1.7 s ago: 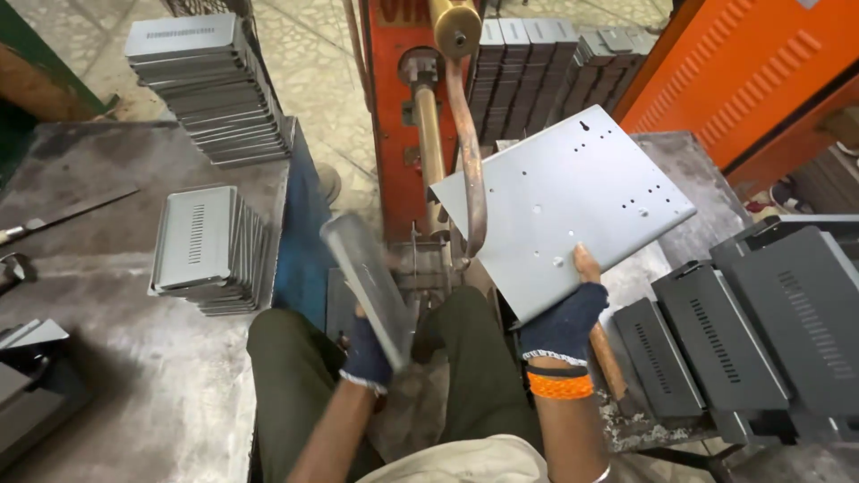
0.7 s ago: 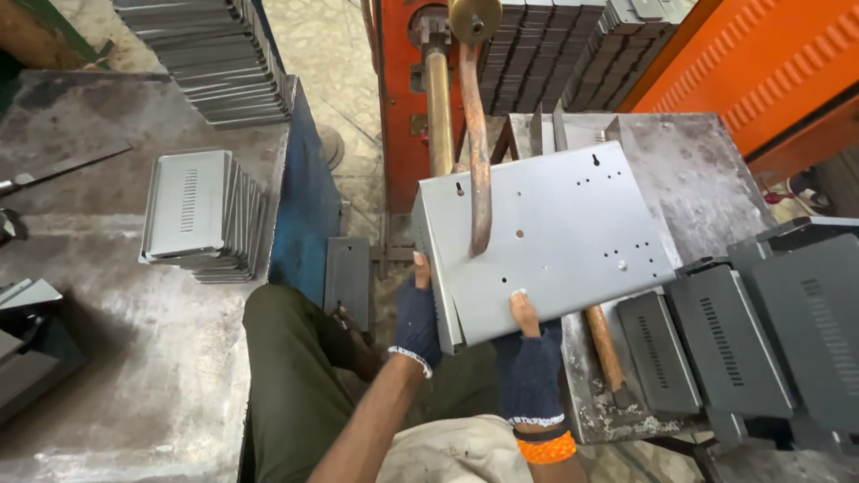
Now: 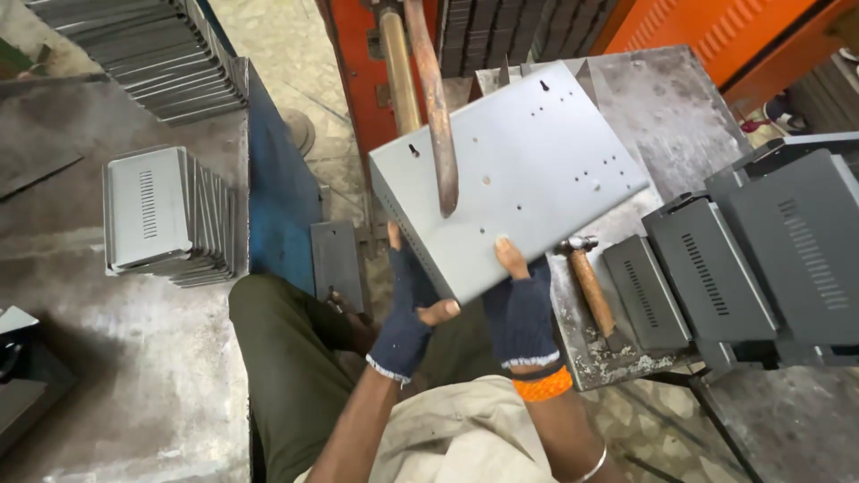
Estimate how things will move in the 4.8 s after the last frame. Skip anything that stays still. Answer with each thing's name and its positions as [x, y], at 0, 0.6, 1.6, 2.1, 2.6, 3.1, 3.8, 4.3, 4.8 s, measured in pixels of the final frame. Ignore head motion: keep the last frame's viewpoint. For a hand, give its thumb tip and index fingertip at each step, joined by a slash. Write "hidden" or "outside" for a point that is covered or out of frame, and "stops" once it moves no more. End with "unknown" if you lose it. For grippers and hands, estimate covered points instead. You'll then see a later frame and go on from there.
gray sheet-metal chassis with holes: [510, 181] [491, 130] [481, 124] [491, 125] [482, 154] [507, 130] [514, 133] [513, 130] [509, 126]
small vented metal end panel: [409, 235] [397, 191] [386, 175] [390, 184] [446, 266] [490, 243] [493, 245] [488, 244] [487, 240]
left hand: [464, 306]/[389, 217] [451, 251]/[377, 182] [441, 244]/[364, 172] [444, 261]/[363, 176] [363, 223]/[366, 181] [414, 201]/[433, 181] [421, 203]/[429, 174] [416, 201]/[430, 183] [412, 200]/[423, 185]
right hand: [506, 255]/[485, 229] [487, 173]/[508, 173] [468, 182]/[471, 168] [483, 195]/[506, 175] [523, 225]/[508, 220] [564, 178]/[545, 173] [572, 186]/[561, 171] [573, 188]/[561, 174] [561, 184]/[565, 165]

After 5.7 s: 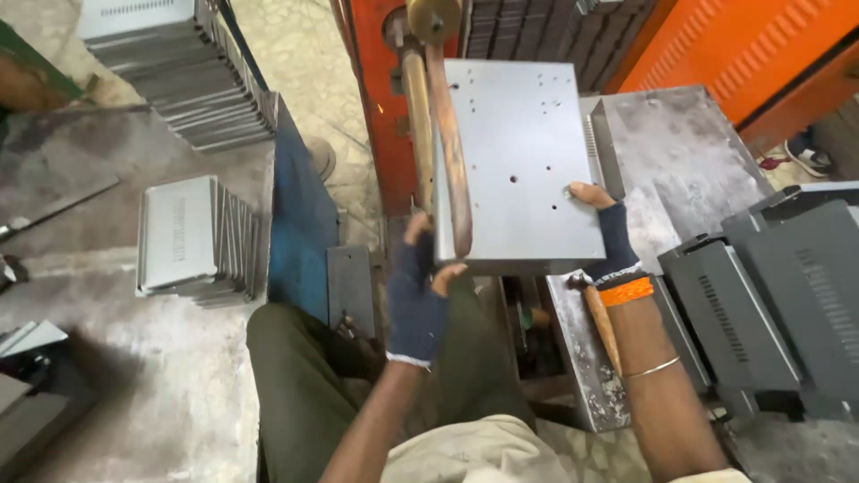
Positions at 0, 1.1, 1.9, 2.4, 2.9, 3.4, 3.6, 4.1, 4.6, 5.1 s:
gray sheet-metal chassis with holes: [515, 161] [423, 156] [491, 203] [476, 206] [474, 208] [476, 217] [475, 217] [475, 210] [443, 197] [435, 195]
small vented metal end panel: [521, 267] [414, 266] [435, 279] [437, 293] [441, 296] [444, 305] [443, 302] [423, 271] [406, 267] [405, 263]
ball-peen hammer with wooden handle: [601, 322] [601, 322] [601, 322] [590, 311] [545, 357] [526, 352] [531, 344] [595, 360] [576, 370] [587, 327]
left hand: [464, 268]/[423, 218] [365, 262]/[339, 226] [456, 290]/[421, 239] [450, 288]/[407, 255] [459, 288]/[411, 265] [464, 290]/[418, 270] [448, 281]/[391, 244] [373, 256]/[413, 242] [360, 275]/[391, 238] [362, 275]/[392, 234]
right hand: [578, 200]/[563, 192] [489, 201]/[482, 184] [511, 246]/[521, 239] [574, 303]/[591, 287] [529, 338]/[533, 309] [533, 317]/[510, 330] [531, 309]/[515, 325] [553, 342]/[580, 311] [540, 345]/[545, 337] [546, 309]/[542, 260]

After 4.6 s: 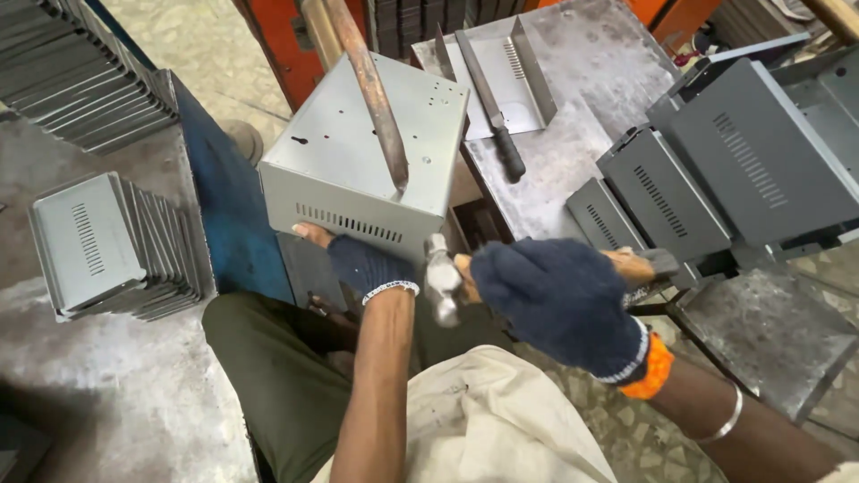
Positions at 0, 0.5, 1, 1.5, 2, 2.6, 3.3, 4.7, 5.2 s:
gray sheet-metal chassis with holes: [373, 141] [364, 140] [369, 141] [398, 151] [430, 205] [483, 141] [479, 144] [477, 145] [469, 133]
small vented metal end panel: [349, 221] [347, 218] [351, 222] [357, 205] [371, 209] [380, 197] [380, 204] [378, 210] [374, 198]
ball-peen hammer with wooden handle: [523, 275] [525, 227] [515, 252] [548, 274] [562, 263] stops
left hand: [299, 236]/[329, 196] [301, 236]/[329, 191] [304, 240]/[331, 197] [304, 202]/[335, 189] [349, 184]/[335, 176] [399, 203]/[366, 147] [395, 208]/[362, 155] [395, 210]/[361, 157] [386, 195]/[356, 143]
right hand: [489, 263]/[492, 253] [489, 226]/[477, 176] [491, 244]/[494, 211] [529, 257]/[532, 238] [496, 174]/[501, 144] [434, 157]/[433, 137] [423, 152]/[429, 142] [420, 155]/[428, 147] [416, 145]/[416, 133]

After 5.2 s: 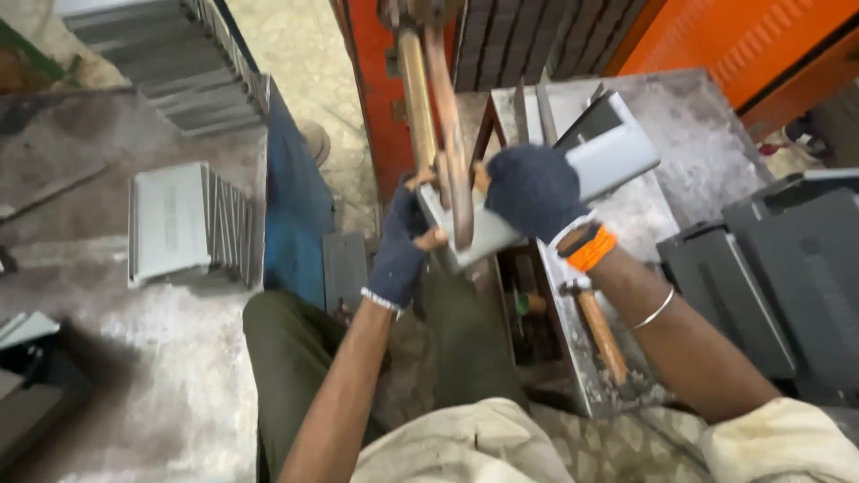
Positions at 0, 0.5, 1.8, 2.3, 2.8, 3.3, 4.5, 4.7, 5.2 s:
gray sheet-metal chassis with holes: [544, 185] [549, 182] [355, 209] [357, 200] [351, 189] [351, 187] [361, 181] stops
left hand: [451, 230]/[431, 172] [370, 204]/[418, 182] [428, 180]/[411, 187] [429, 169]/[404, 190] [418, 168]/[403, 183] [422, 169]/[408, 186] [432, 166]/[416, 174] [431, 168]/[421, 168] [435, 175]/[417, 182]
right hand: [488, 185]/[489, 173] [491, 182]/[499, 186] [478, 240]/[486, 176] [464, 230]/[474, 175] [463, 239]/[477, 184] [462, 239]/[478, 182] [522, 180]/[484, 165] [557, 168]/[481, 164] [546, 195]/[476, 201]

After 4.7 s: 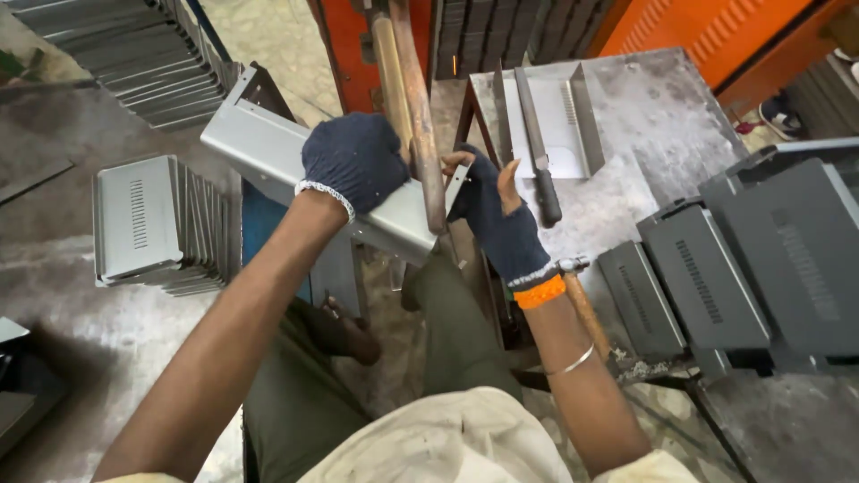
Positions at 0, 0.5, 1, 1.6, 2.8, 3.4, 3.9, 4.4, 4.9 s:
gray sheet-metal chassis with holes: [329, 177] [326, 162] [331, 286] [374, 325] [424, 347] [579, 468] outside outside outside
small vented metal end panel: hidden hidden [451, 281] [471, 277] [521, 306] [625, 383] outside hidden hidden
ball-peen hammer with wooden handle: [585, 310] [585, 310] [591, 314] [544, 378] [601, 311] [595, 297] [590, 285] stops
left hand: [397, 158]/[388, 158] [401, 165]/[385, 173] [394, 232]/[375, 263] [406, 252]/[404, 280] [457, 275]/[444, 312] [545, 339]/[510, 364] outside [801, 437]/outside [756, 345]/[801, 314]
right hand: [521, 151]/[448, 152] [508, 178]/[443, 189] [537, 259]/[567, 243] [536, 349]/[525, 336] [546, 260]/[543, 245] [655, 427]/[610, 291] [811, 341]/[777, 381] outside outside

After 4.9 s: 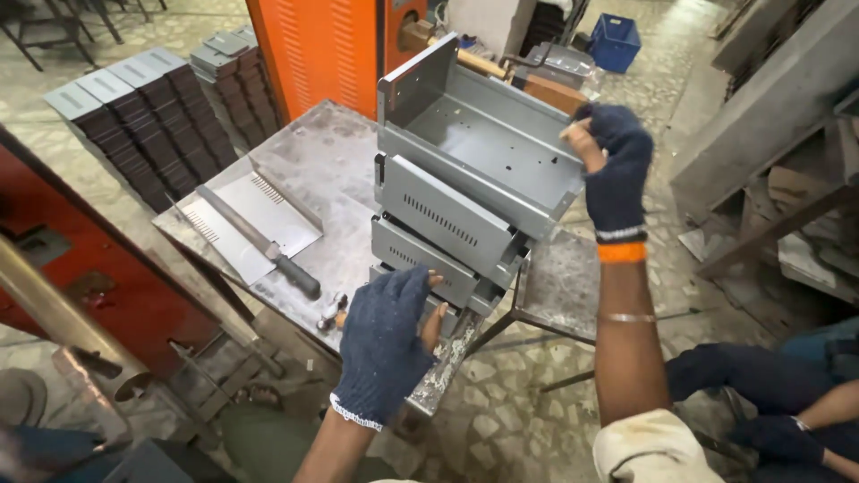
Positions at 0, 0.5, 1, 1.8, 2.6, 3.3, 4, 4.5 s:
gray sheet-metal chassis with holes: [483, 134] [267, 234] stops
flat metal file with black handle: [260, 243] [257, 230] [241, 271] [112, 456] outside outside outside [272, 313]
left hand: [437, 314]/[436, 277] [347, 416]/[338, 413] outside/[45, 481] outside/[22, 323] [26, 405]/[65, 374] outside/[17, 345] [18, 354]/[55, 354] [25, 433]/[34, 418]
right hand: [577, 134]/[575, 141] [297, 274]/[289, 247] [260, 306]/[266, 316] [162, 474]/outside outside outside [184, 481]/outside [297, 319]/[301, 334]

